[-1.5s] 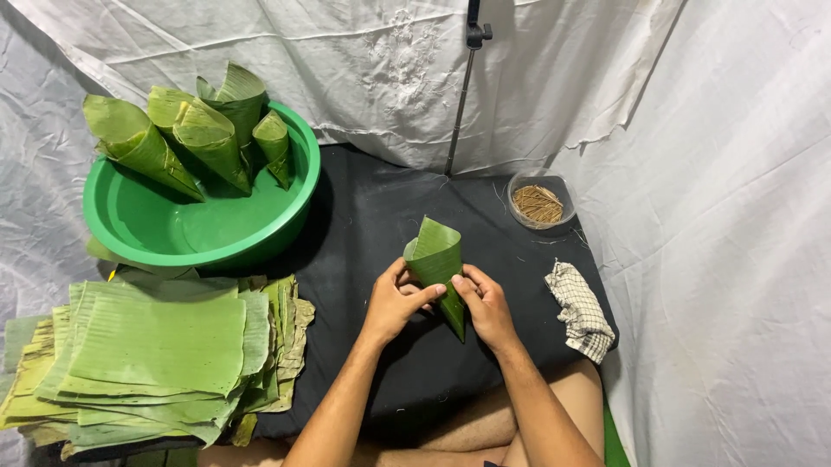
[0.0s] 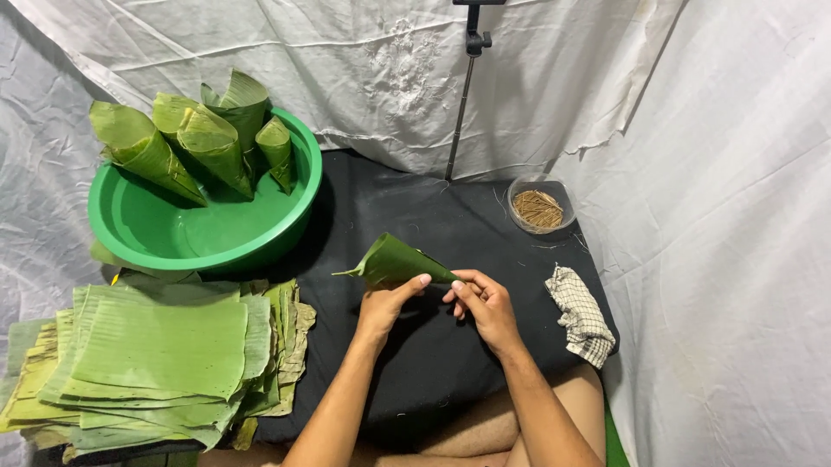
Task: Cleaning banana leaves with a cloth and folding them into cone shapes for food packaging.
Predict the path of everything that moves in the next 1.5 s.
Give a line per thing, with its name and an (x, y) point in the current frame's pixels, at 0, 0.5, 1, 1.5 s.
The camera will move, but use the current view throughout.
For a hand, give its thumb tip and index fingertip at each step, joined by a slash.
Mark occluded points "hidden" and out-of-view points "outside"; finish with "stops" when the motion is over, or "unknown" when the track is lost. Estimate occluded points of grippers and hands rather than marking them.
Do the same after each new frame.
green banana leaf cone: (400, 263) (402, 259) (413, 240) (429, 245)
left hand: (439, 269)/(418, 279) (435, 277)/(417, 268) (422, 274)/(413, 263) (431, 282)/(420, 268)
right hand: (456, 283)/(448, 274) (461, 281)/(450, 274) (441, 299)/(434, 301) (451, 287)/(451, 270)

